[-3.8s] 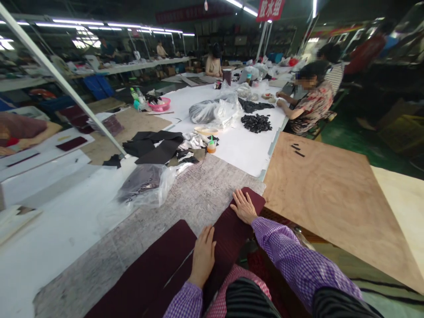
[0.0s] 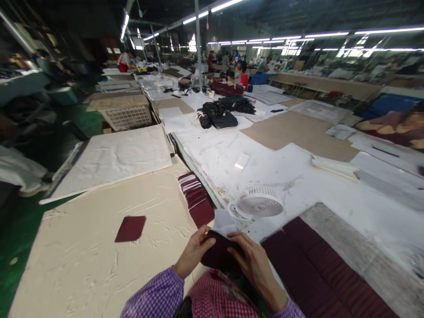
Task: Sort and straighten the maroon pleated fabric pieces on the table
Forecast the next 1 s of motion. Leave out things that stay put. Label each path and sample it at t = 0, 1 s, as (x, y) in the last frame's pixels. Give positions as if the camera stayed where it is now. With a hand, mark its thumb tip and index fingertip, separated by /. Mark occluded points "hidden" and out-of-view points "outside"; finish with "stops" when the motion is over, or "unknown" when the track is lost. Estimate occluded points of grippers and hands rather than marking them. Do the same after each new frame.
small stack of maroon fabric pieces: (221, 251) (210, 249)
thin white sheet: (223, 223) (180, 237)
left hand: (214, 237)/(216, 236) (176, 223)/(176, 224)
right hand: (233, 246)/(229, 244) (220, 242)/(219, 241)

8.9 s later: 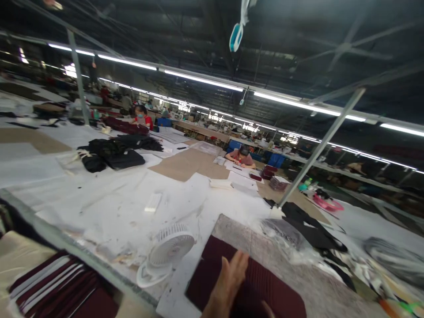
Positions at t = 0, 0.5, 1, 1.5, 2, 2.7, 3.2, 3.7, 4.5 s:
small stack of maroon fabric pieces: hidden hidden (245, 311) outside (237, 297) (251, 308) (240, 308) (250, 306) (239, 298)
left hand: (226, 272)/(244, 266) (208, 245)/(227, 235) (196, 252)/(216, 235) (243, 300)/(242, 290) (230, 273)/(230, 266) (235, 293)/(234, 273) (228, 280)/(229, 266) (236, 292)/(234, 272) (235, 281)/(226, 266)

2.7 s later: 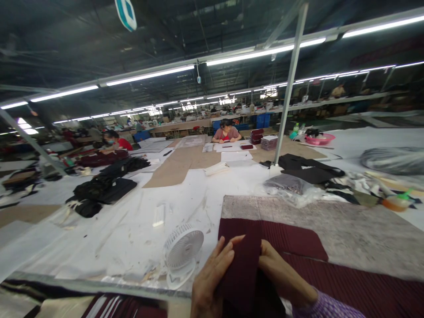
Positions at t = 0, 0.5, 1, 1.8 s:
small stack of maroon fabric pieces: (244, 272) (231, 278) (241, 271) (231, 270)
left hand: (224, 268)/(224, 250) (215, 260)/(220, 246) (224, 267)/(223, 249) (222, 258)/(219, 246)
right hand: (239, 252)/(228, 249) (241, 258)/(230, 249) (243, 248)/(239, 258) (242, 259)/(238, 228)

